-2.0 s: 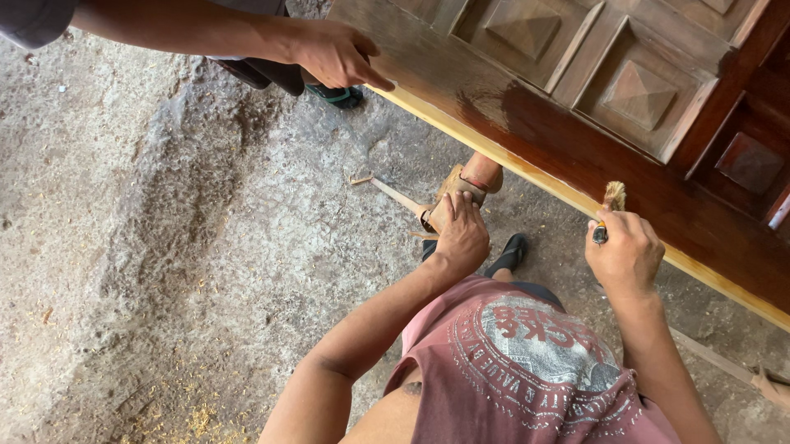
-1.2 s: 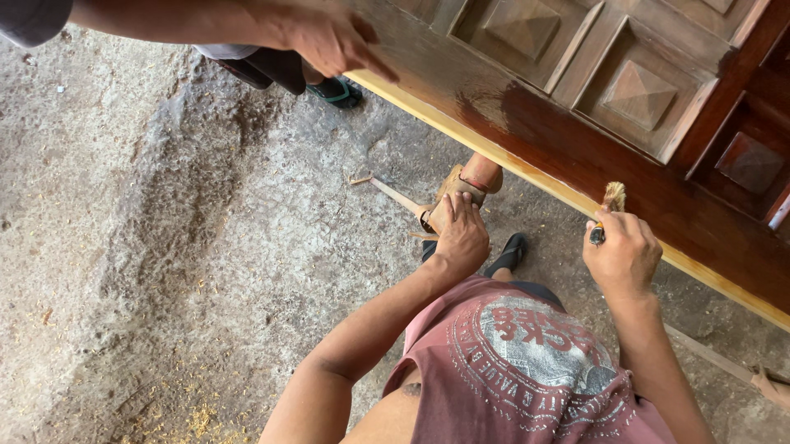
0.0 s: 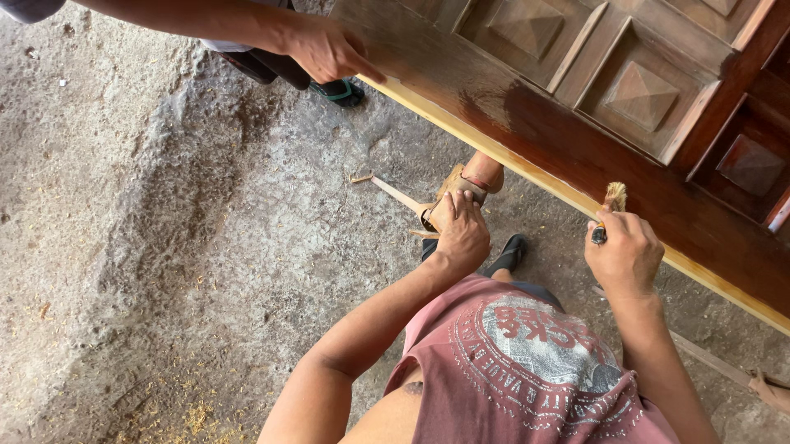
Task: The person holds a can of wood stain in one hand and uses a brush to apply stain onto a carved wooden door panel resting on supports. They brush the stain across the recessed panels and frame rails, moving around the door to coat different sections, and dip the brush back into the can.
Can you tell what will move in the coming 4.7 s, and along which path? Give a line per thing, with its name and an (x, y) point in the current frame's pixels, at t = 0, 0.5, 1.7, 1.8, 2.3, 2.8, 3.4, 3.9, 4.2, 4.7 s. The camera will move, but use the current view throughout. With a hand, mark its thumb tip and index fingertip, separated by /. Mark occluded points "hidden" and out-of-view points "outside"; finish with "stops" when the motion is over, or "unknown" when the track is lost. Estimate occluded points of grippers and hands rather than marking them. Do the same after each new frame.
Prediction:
yellow-handled paintbrush: (609, 212) (543, 148) (620, 140) (556, 118) (598, 118) (618, 164) (610, 216) (553, 185) (646, 238) (664, 270)
left hand: (483, 237)/(471, 199) (476, 232)/(470, 202) (482, 248)/(467, 201) (479, 249)/(464, 201) (478, 247)/(463, 199) (478, 250)/(462, 201) (471, 251)/(457, 199) (473, 248)/(460, 197) (472, 249)/(460, 197) (474, 229)/(472, 202)
right hand: (591, 223)/(601, 215) (533, 152)/(539, 143) (604, 125)/(601, 139) (551, 125)/(547, 115) (603, 117)/(606, 122) (613, 155)/(617, 157) (603, 209)/(607, 213) (549, 190)/(556, 191) (643, 232)/(644, 234) (662, 270)/(672, 267)

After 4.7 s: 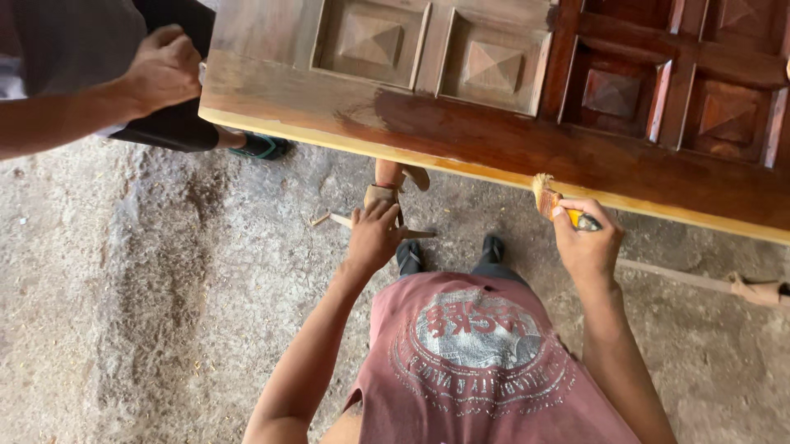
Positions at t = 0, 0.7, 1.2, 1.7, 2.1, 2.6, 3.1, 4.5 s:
yellow-handled paintbrush: (563, 208) (722, 196) (630, 194) outside outside hidden hidden (467, 53)
left hand: (405, 228)/(396, 204) (506, 227)/(501, 210) (547, 225)/(537, 194) (567, 229)/(553, 200) (558, 223)/(539, 197) (554, 213)/(536, 187) (532, 215)/(518, 197) (410, 94)/(368, 77)
right hand: (561, 209)/(567, 204) (719, 193)/(729, 193) (637, 198)/(642, 196) outside outside unknown

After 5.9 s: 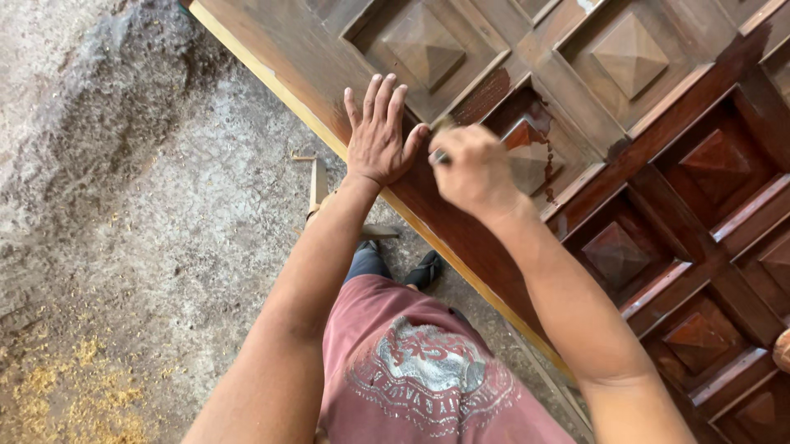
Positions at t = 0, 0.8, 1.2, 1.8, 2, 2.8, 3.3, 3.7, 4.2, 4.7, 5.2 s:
yellow-handled paintbrush: (441, 146) (450, 137) (549, 42) (654, 145) (565, 95) (432, 144) (516, 162) (537, 186) (481, 110) (505, 188) (507, 204)
right hand: (455, 132)/(454, 131) (462, 109)/(466, 103) (560, 40)/(564, 40) (646, 134)/(649, 134) (561, 98)/(564, 100) (457, 137)/(456, 127) (495, 167)/(494, 166) (521, 186)/(521, 188) (466, 117)/(474, 125) (511, 194)/(513, 192) (496, 202)/(498, 205)

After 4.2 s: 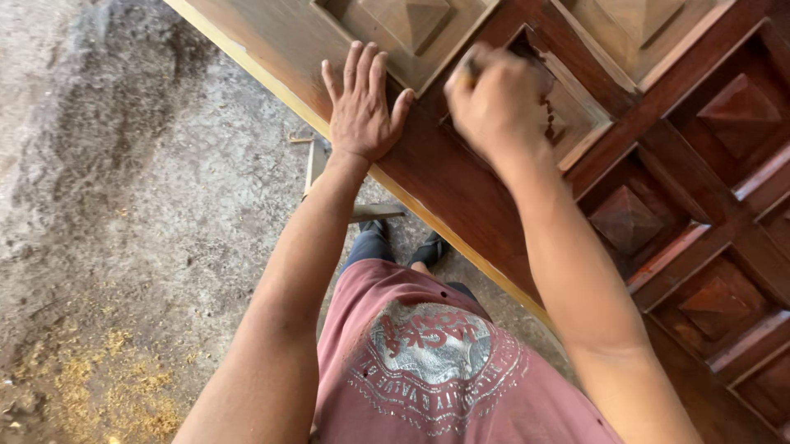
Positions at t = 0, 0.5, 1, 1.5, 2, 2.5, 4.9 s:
yellow-handled paintbrush: (469, 70) (500, 156) (504, 173) (504, 140) (464, 99) (614, 113) (491, 138)
right hand: (453, 80)/(462, 88) (506, 161)/(509, 159) (492, 171)/(495, 174) (505, 135)/(509, 136) (474, 88)/(475, 98) (596, 87)/(594, 93) (485, 140)/(486, 134)

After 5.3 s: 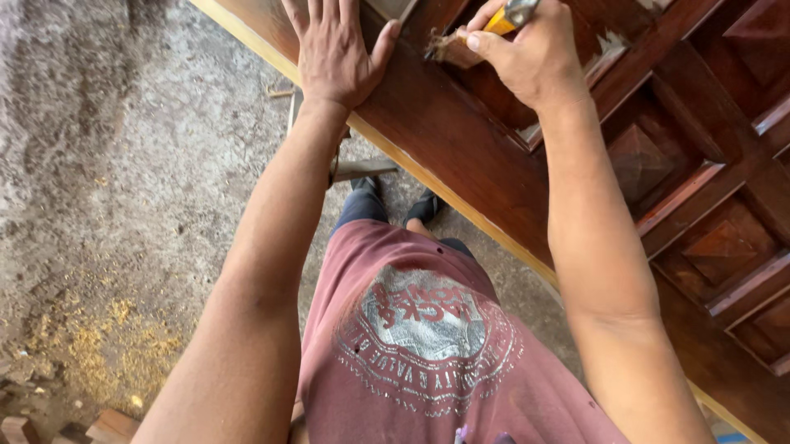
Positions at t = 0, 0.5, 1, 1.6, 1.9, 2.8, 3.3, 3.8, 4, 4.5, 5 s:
yellow-handled paintbrush: (486, 30) (556, 44) (536, 75) (553, 113) (531, 115) outside (531, 74) (618, 16) (659, 97) (530, 99) (532, 173)
right hand: (486, 40)/(485, 31) (542, 79)/(549, 80) (540, 79)/(559, 73) (557, 94)/(563, 95) (536, 106)/(542, 105) (584, 20)/(590, 20) (558, 68)/(564, 65) (616, 20)/(619, 37) (632, 98)/(633, 100) (535, 99)/(547, 103) (523, 176)/(525, 172)

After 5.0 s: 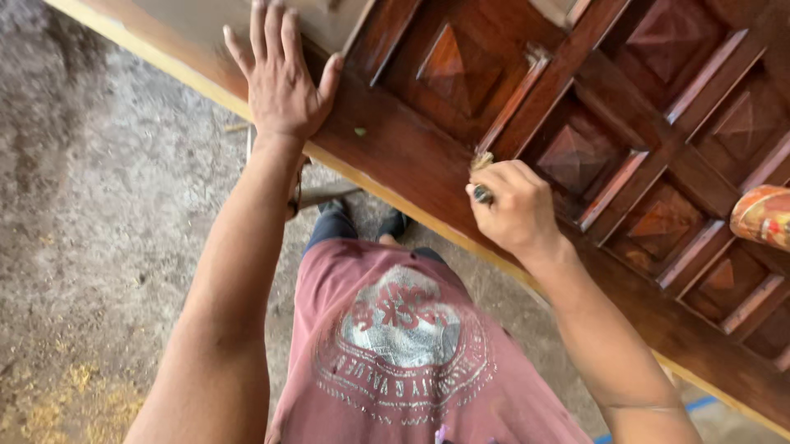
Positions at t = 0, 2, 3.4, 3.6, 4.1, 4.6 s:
yellow-handled paintbrush: (481, 180) outside (526, 388) (570, 320) (581, 201) (552, 123)
left hand: (337, 56)/(286, 11) (346, 57)/(294, 11) (349, 244)/(360, 224) (328, 218)/(319, 180) (406, 186)/(352, 109) (409, 195)/(349, 112)
right hand: (473, 184)/(475, 180) outside (527, 375)/(534, 375) (566, 310)/(573, 311) (562, 198)/(565, 192) (538, 106)/(547, 117)

